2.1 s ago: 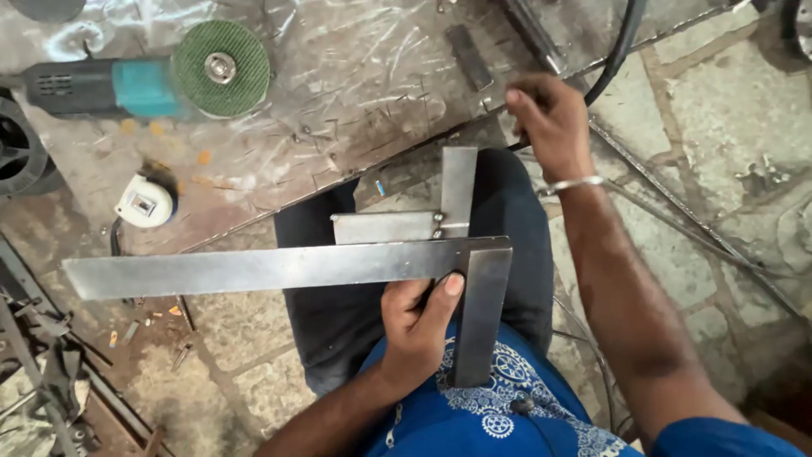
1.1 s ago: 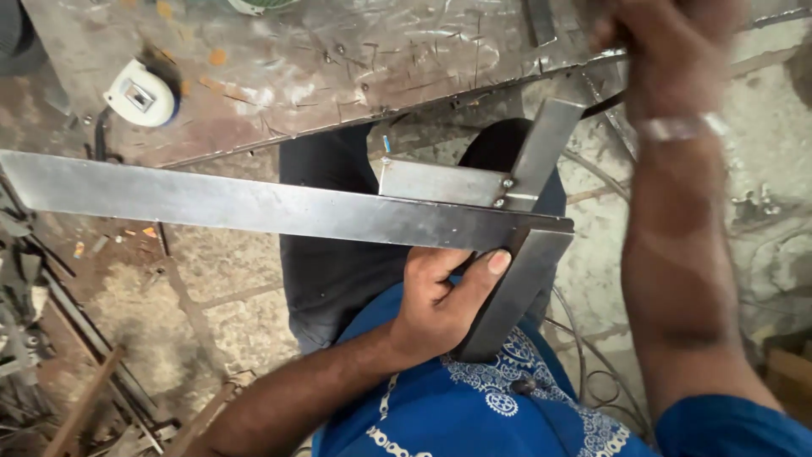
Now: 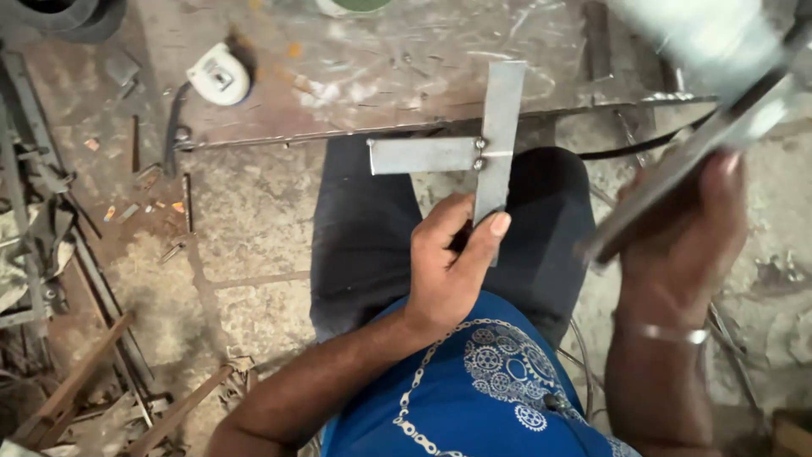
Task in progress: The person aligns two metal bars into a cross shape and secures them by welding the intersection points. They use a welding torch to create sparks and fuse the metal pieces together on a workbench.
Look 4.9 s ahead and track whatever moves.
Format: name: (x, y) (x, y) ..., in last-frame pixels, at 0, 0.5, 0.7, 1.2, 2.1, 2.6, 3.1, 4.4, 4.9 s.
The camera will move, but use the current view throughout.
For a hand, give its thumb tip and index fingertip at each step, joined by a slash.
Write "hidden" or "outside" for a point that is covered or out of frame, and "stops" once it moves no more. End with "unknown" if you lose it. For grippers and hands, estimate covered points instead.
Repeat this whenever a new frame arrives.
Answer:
steel try square: (679, 171) (578, 4) (566, 9) (544, 25) stops
T-shaped welded steel piece: (485, 155) (465, 139) (454, 135) (527, 152) (560, 186) (563, 207) (563, 213) (567, 222) (566, 227)
white chalk stick: (594, 113) (605, 31) (609, 2) (598, 228) (595, 240) (583, 246) (586, 247) (593, 248) (607, 239)
left hand: (503, 221)/(503, 212) (505, 210)/(495, 172) (506, 193)/(484, 180) (547, 207)/(550, 190) (562, 252)/(586, 198) (545, 271)/(564, 214) (538, 269)/(566, 196) (559, 270)/(587, 211) (561, 269)/(586, 210)
right hand: (717, 166)/(696, 153) outside outside (592, 223)/(630, 217) (589, 235)/(623, 230) (570, 239)/(596, 242) (567, 243)/(593, 249) (588, 245)/(620, 247) (605, 239)/(633, 243)

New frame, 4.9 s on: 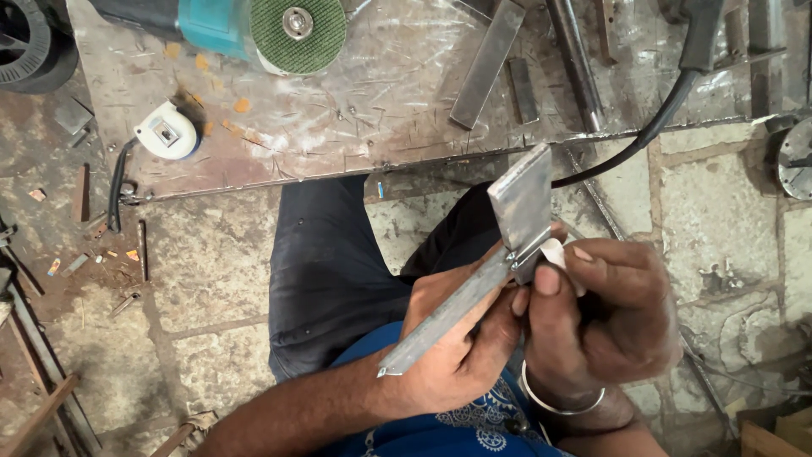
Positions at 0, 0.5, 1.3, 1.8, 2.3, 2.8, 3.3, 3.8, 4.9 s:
steel try square: (487, 63) (487, 63) (487, 63) (487, 63) (517, 75) (510, 57) outside outside hidden
T-shaped welded steel piece: (519, 254) (510, 242) (455, 137) (449, 115) (445, 113) (428, 103) (442, 115) stops
white chalk stick: (560, 260) (571, 235) (573, 174) (562, 90) (559, 85) (556, 80) stops
short dark flat steel bar: (523, 90) (523, 90) (523, 90) (523, 90) (523, 90) (523, 90) (523, 90) (523, 90) (482, 115)
left hand: (517, 294)/(532, 239) (509, 286)/(530, 245) (433, 169)/(440, 148) (410, 151)/(410, 113) (403, 144)/(398, 113) (389, 138)/(379, 110) (384, 149)/(380, 118) (401, 145)/(390, 116) (421, 122)/(417, 96)
right hand: (554, 263)/(577, 265) (574, 246)/(594, 245) (578, 183)/(593, 168) (564, 100)/(577, 83) (519, 70)/(564, 38) (510, 21)/(541, 16) outside (549, 102)/(565, 106) (465, 144)/(480, 124)

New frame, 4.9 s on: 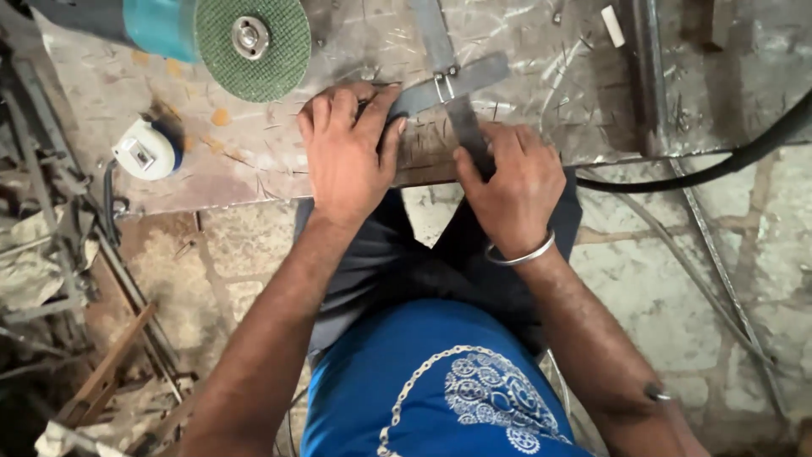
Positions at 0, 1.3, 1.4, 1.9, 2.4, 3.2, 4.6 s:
left hand: (402, 123)/(394, 88) (445, 114)/(429, 80) (445, 113)/(429, 81) (440, 113)/(428, 79) (440, 113)/(428, 79) (482, 137)/(414, 73) (461, 137)/(407, 80)
right hand: (460, 151)/(480, 128) (468, 155)/(488, 136) (468, 154)/(489, 135) (467, 154)/(488, 133) (466, 154)/(486, 134) (489, 150)/(494, 132) (466, 121)/(476, 109)

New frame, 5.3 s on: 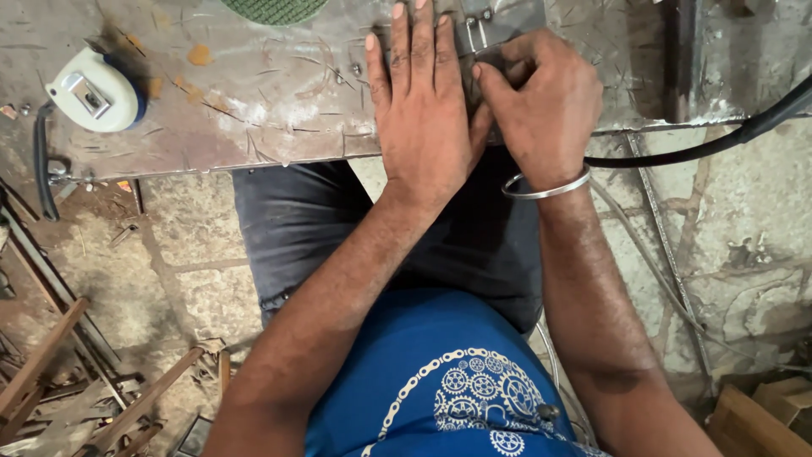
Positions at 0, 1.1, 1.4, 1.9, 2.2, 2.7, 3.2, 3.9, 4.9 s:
short dark flat steel bar: (488, 91) (488, 92) (511, 104) stops
left hand: (488, 88)/(440, 18) (488, 85)/(440, 17) (495, 89)/(440, 20) (509, 96)/(448, 22) (514, 93)/(453, 17) (516, 95)/(450, 20) (514, 95)/(449, 18) (517, 94)/(452, 13) (521, 92)/outside
right hand: (480, 68)/(509, 61) (481, 69)/(512, 58) (495, 67)/(517, 53) (545, 61)/(565, 20) (569, 53)/outside outside (551, 35)/outside (552, 40)/outside (560, 43)/(568, 16)

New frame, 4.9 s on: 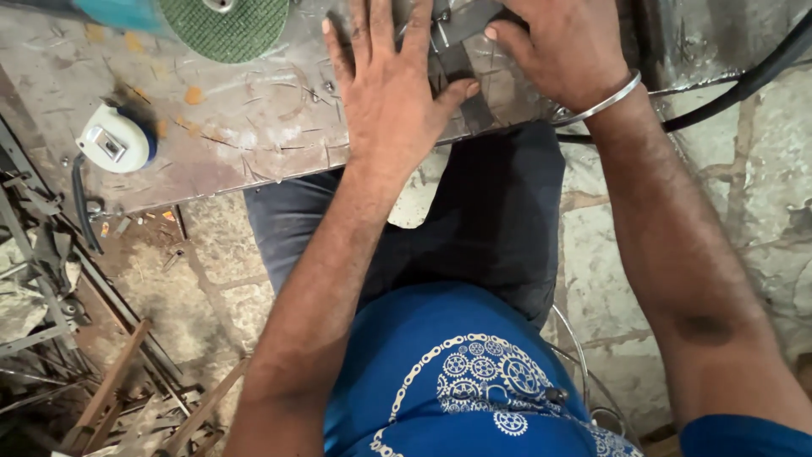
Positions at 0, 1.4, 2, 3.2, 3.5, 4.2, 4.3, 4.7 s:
MIG welding torch: hidden outside (595, 227) (547, 213) (553, 209) (569, 202) (570, 203) (578, 212)
left hand: (471, 87)/outside (470, 102)/(419, 6) (476, 107)/(425, 4) stops
right hand: (502, 38)/(507, 12) outside (632, 221)/(615, 230) (575, 214)/(583, 232) (583, 209)/(592, 231) (601, 201)/(603, 227) (606, 198)/(598, 221) (603, 208)/(595, 227)

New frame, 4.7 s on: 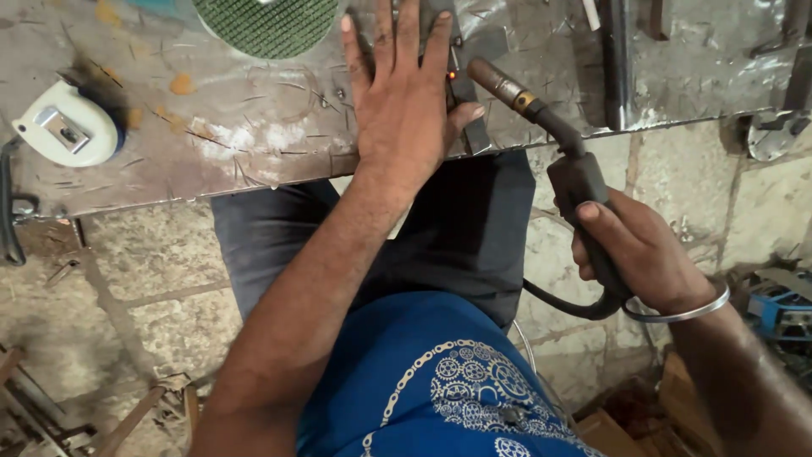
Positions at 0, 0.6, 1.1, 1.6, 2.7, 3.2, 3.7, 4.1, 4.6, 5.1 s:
T-shaped welded steel piece: (457, 51) (457, 51) (457, 51) (457, 51) (457, 51) (457, 51) (462, 45) (496, 42) (311, 97) (132, 157)
short dark flat steel bar: (469, 112) (469, 112) (469, 112) (469, 112) (469, 112) (469, 112) (497, 91) (556, 76) (457, 71) (227, 45)
MIG welding torch: (585, 206) (572, 205) (572, 203) (573, 202) outside hidden hidden hidden outside outside
left hand: (477, 111)/(443, 13) (483, 111)/(442, 13) (481, 113)/(440, 14) (477, 112)/(442, 16) (488, 109)/(452, 0) (448, 88)/(430, 25) (448, 89)/(420, 64) (492, 103)/(485, 115) (422, 223)/(422, 181) (302, 238)/(299, 198)
right hand: (588, 204)/(575, 223) (572, 206)/(569, 227) (569, 206)/(571, 225) (571, 204)/(571, 221) outside (560, 124)/(584, 102) (504, 118)/(526, 97) (578, 100)/(586, 76) outside outside

